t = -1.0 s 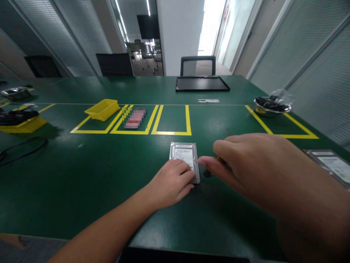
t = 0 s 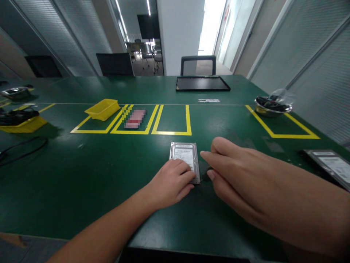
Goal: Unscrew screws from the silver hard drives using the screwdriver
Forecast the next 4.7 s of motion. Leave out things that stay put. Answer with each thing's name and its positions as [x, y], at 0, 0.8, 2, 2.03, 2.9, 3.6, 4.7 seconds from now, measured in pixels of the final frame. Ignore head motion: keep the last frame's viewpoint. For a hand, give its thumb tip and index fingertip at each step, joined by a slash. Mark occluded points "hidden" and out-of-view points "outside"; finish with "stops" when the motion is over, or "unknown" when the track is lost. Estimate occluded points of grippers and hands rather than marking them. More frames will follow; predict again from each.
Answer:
black and yellow screwdriver: [206, 175] [204, 174] [204, 173] [204, 173] [206, 171] [208, 170] [217, 140]
right hand: [215, 175]/[215, 181] [212, 170]/[212, 177] [216, 167]/[210, 179] [216, 167]/[211, 179] [220, 162]/[210, 167] [208, 161]/[229, 164] [225, 146]/[233, 150]

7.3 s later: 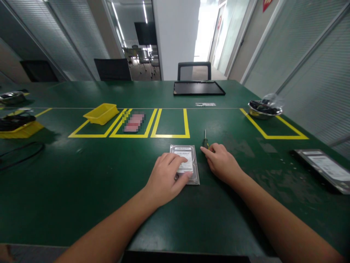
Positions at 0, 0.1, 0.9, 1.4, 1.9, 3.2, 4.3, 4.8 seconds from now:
left hand: [189, 173]/[187, 163] [184, 166]/[183, 158] [166, 149]/[164, 143] [170, 150]/[170, 142] [169, 150]/[168, 143] [170, 162]/[166, 147] [165, 157]/[167, 144] [164, 154]/[166, 144]
right hand: [208, 155]/[202, 148] [208, 156]/[201, 148] [207, 157]/[202, 147] [207, 158]/[203, 149] [198, 164]/[193, 156] [166, 186]/[172, 151] [171, 184]/[175, 152] [176, 191]/[181, 155]

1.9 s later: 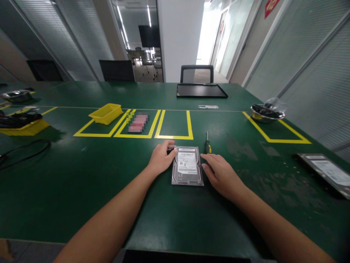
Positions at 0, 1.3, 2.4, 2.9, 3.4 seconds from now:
silver hard drive: [188, 165] [188, 169] [190, 169] [191, 170] [192, 171]
left hand: [175, 151]/[174, 144] [177, 162]/[173, 148] [172, 157]/[173, 145] [171, 155]/[173, 144] [168, 149]/[170, 142]
right hand: [204, 165]/[199, 157] [173, 186]/[179, 152] [178, 184]/[182, 153] [183, 190]/[188, 156] [192, 192]/[190, 154]

